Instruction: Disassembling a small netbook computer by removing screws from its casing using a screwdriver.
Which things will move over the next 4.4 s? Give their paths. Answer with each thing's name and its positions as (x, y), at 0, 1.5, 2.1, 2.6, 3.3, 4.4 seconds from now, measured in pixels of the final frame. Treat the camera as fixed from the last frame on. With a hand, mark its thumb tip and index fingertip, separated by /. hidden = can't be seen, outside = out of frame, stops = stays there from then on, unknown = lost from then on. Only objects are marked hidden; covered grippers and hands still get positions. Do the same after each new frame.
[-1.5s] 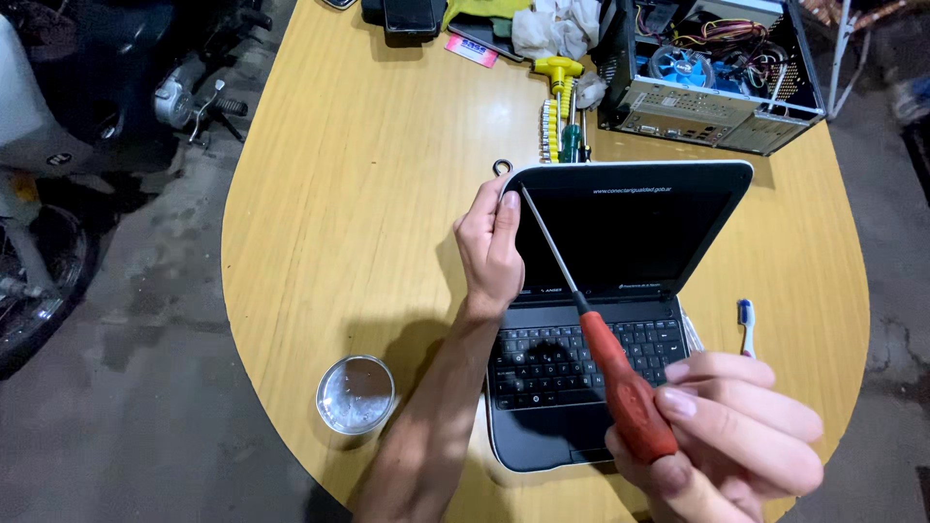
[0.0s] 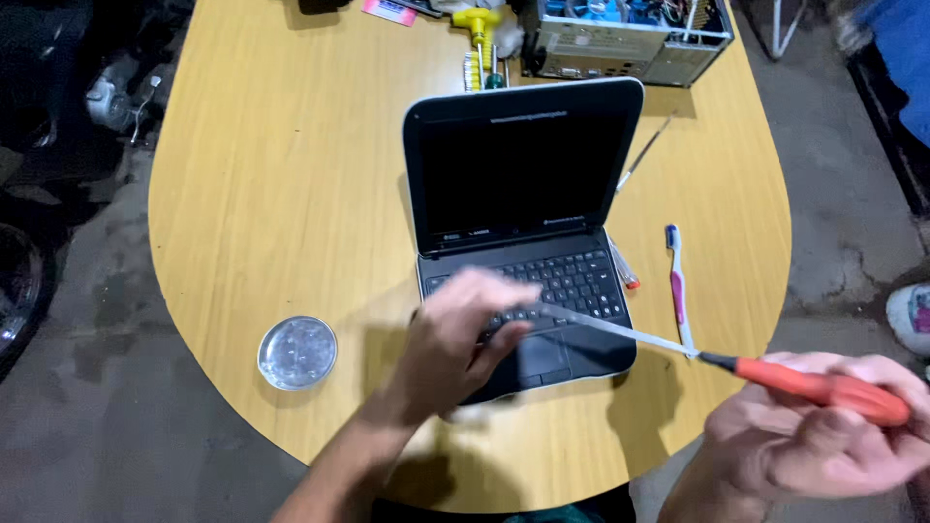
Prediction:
red-handled screwdriver: (748, 369) (377, 325) (376, 314) (380, 315) (379, 317) (417, 256)
left hand: (521, 332)/(531, 296) (313, 417)/(301, 399) (305, 431)/(316, 405) (310, 434)/(321, 410) (310, 434)/(319, 408) (300, 360)/(285, 354)
right hand: (838, 397)/(859, 411) (308, 344)/(311, 355) (317, 331)/(321, 344) (321, 338)/(328, 356) (322, 336)/(328, 355) (374, 286)/(372, 312)

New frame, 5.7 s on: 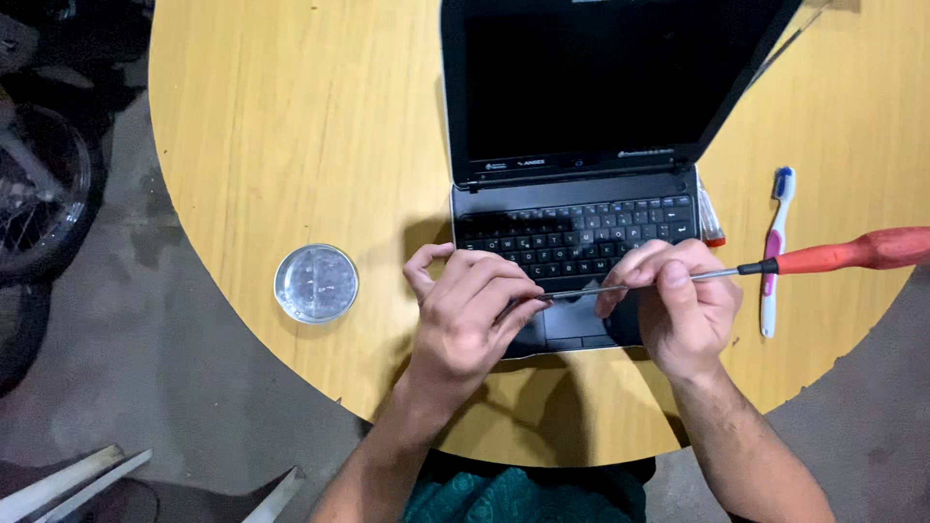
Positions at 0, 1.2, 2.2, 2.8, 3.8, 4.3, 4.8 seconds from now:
red-handled screwdriver: (785, 263) (849, 358) (843, 338) outside outside outside outside
tiny dark screw: (543, 296) (587, 318) hidden hidden (757, 2) outside outside
left hand: (545, 298)/(539, 294) (587, 314)/(574, 328) (611, 310)/(607, 307) (701, 333)/(721, 215) outside outside outside
right hand: (674, 263)/(635, 284) (740, 359)/(709, 297) (897, 350)/outside outside outside outside outside

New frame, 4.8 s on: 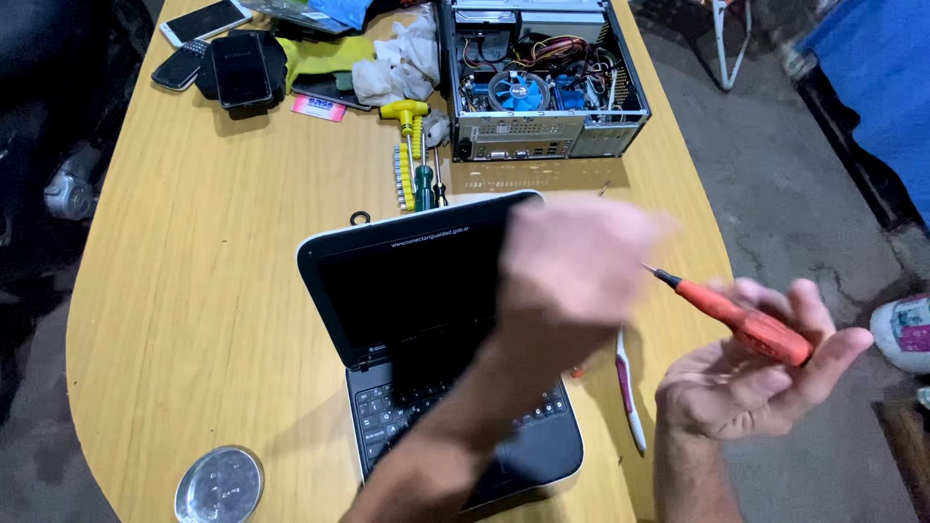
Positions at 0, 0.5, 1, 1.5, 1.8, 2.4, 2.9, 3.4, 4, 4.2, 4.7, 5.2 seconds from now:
red-handled screwdriver: (687, 289) (681, 294) (679, 305) (681, 307) (671, 313) (673, 307) (670, 304) (685, 299) (672, 295) (669, 296) (662, 299) (673, 296)
left hand: (614, 255)/(661, 229) (511, 202)/(512, 194) stops
right hand: (785, 378)/(858, 338) (775, 377)/(800, 386) (771, 388)/(810, 404) (769, 399)/(803, 417) (752, 397)/(797, 421) (775, 402)/(800, 409) (764, 386)/(805, 398) (787, 392)/(818, 404) (775, 384)/(804, 398) (762, 390)/(799, 384) (761, 394)/(792, 409) (772, 375)/(805, 388)

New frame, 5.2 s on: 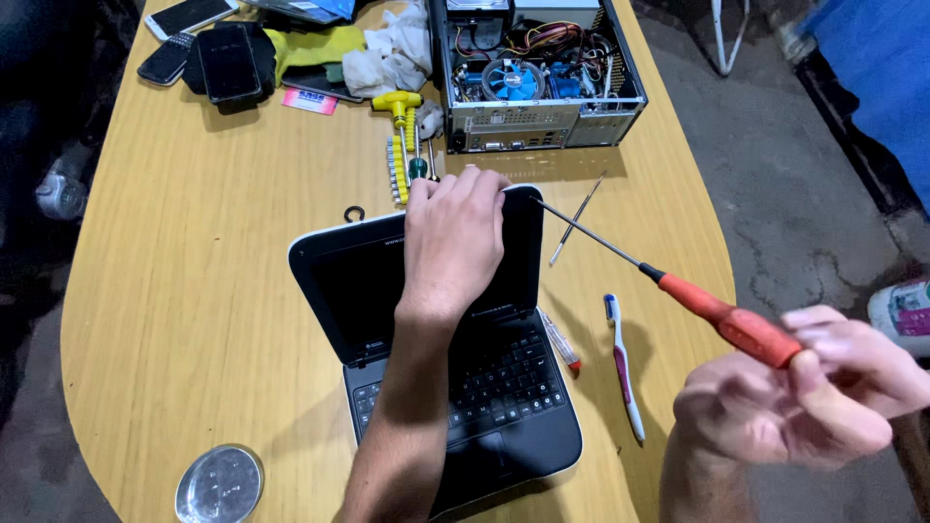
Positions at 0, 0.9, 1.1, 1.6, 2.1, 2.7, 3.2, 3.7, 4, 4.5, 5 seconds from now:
right hand: (770, 362)/(803, 374) (764, 370)/(795, 371) (788, 360)/(810, 357) (764, 365)/(791, 366) (769, 366)/(796, 359) (741, 353)/(798, 367) (772, 374)/(816, 385) (785, 362)/(826, 379) (769, 374)/(814, 398) (766, 383)/(797, 396) (765, 385)/(797, 402)

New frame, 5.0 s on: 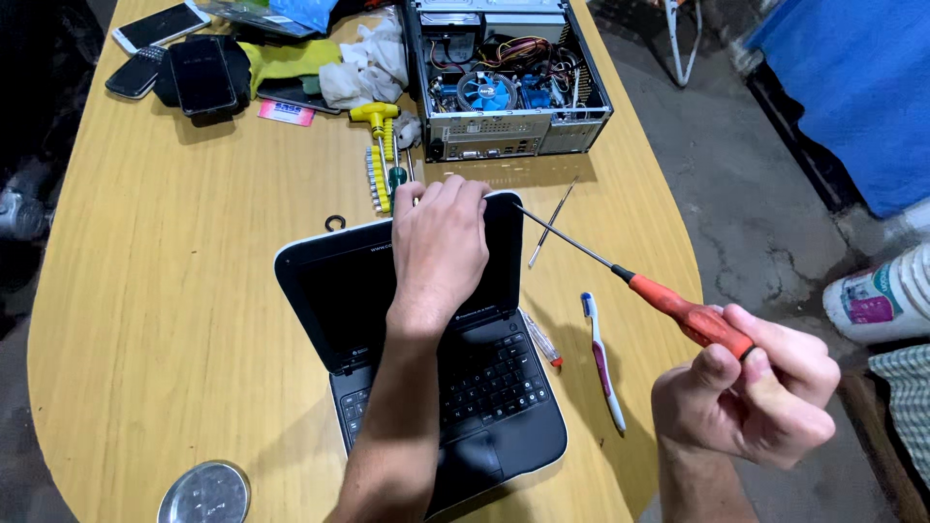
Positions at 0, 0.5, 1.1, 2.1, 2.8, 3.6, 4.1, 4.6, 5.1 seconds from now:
red-handled screwdriver: (639, 283) (636, 288) (694, 343) (618, 346) stops
black netbook with white trim: (426, 341) (426, 342) (445, 359) (427, 349) (429, 346) (433, 348) (431, 347) (425, 350) (423, 352)
left hand: (486, 197)/(489, 193) (485, 197)/(488, 191) (367, 227)/(379, 224) (297, 316)/(322, 305) (322, 341)/(334, 329) (388, 353)/(344, 329) (387, 349)/(341, 320) (352, 230)/(332, 233) (360, 229)/(337, 234)
right hand: (728, 361)/(757, 375) (693, 353)/(747, 377) (716, 373)/(750, 404) (623, 383)/(642, 389) (523, 291)/(523, 274) (472, 335)/(520, 268) (476, 333)/(520, 269) (469, 219)/(486, 197) (466, 220)/(491, 201)

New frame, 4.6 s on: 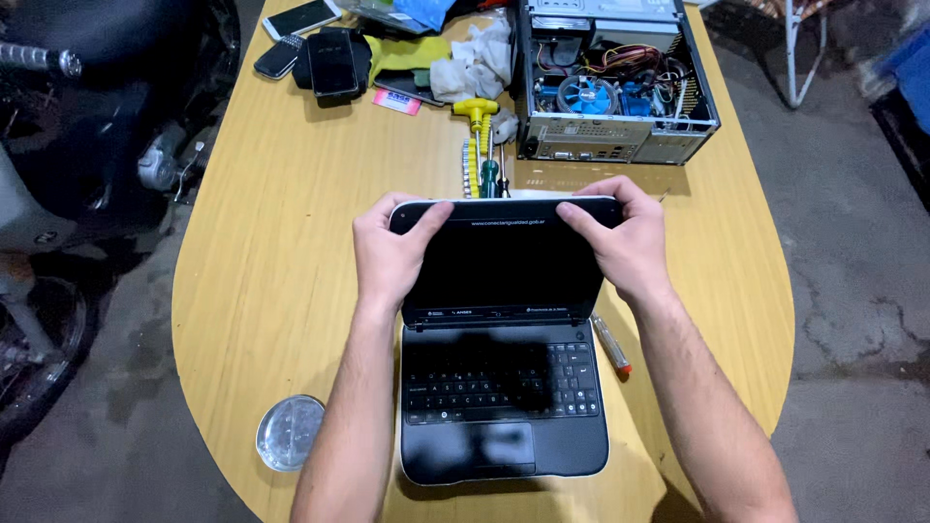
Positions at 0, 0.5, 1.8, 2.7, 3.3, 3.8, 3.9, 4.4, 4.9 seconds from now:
black netbook with white trim: (498, 325) (497, 326) (500, 332) (498, 332) (503, 329) (497, 328) (496, 327) (487, 335) (473, 342)
left hand: (450, 207)/(431, 208) (458, 206)/(437, 208) (401, 301)/(413, 304) (401, 285)/(407, 273) (417, 301)/(398, 275) (449, 394)/(434, 359) (449, 394)/(434, 360) (445, 472)/(421, 428) (452, 427)/(420, 370)
right hand: (556, 210)/(576, 192) (553, 211)/(580, 196) (602, 293)/(589, 291) (612, 278)/(597, 266) (605, 281)/(594, 269) (603, 273)/(589, 269) (601, 268)/(589, 266) (584, 239)/(604, 208) (430, 258)/(431, 188)

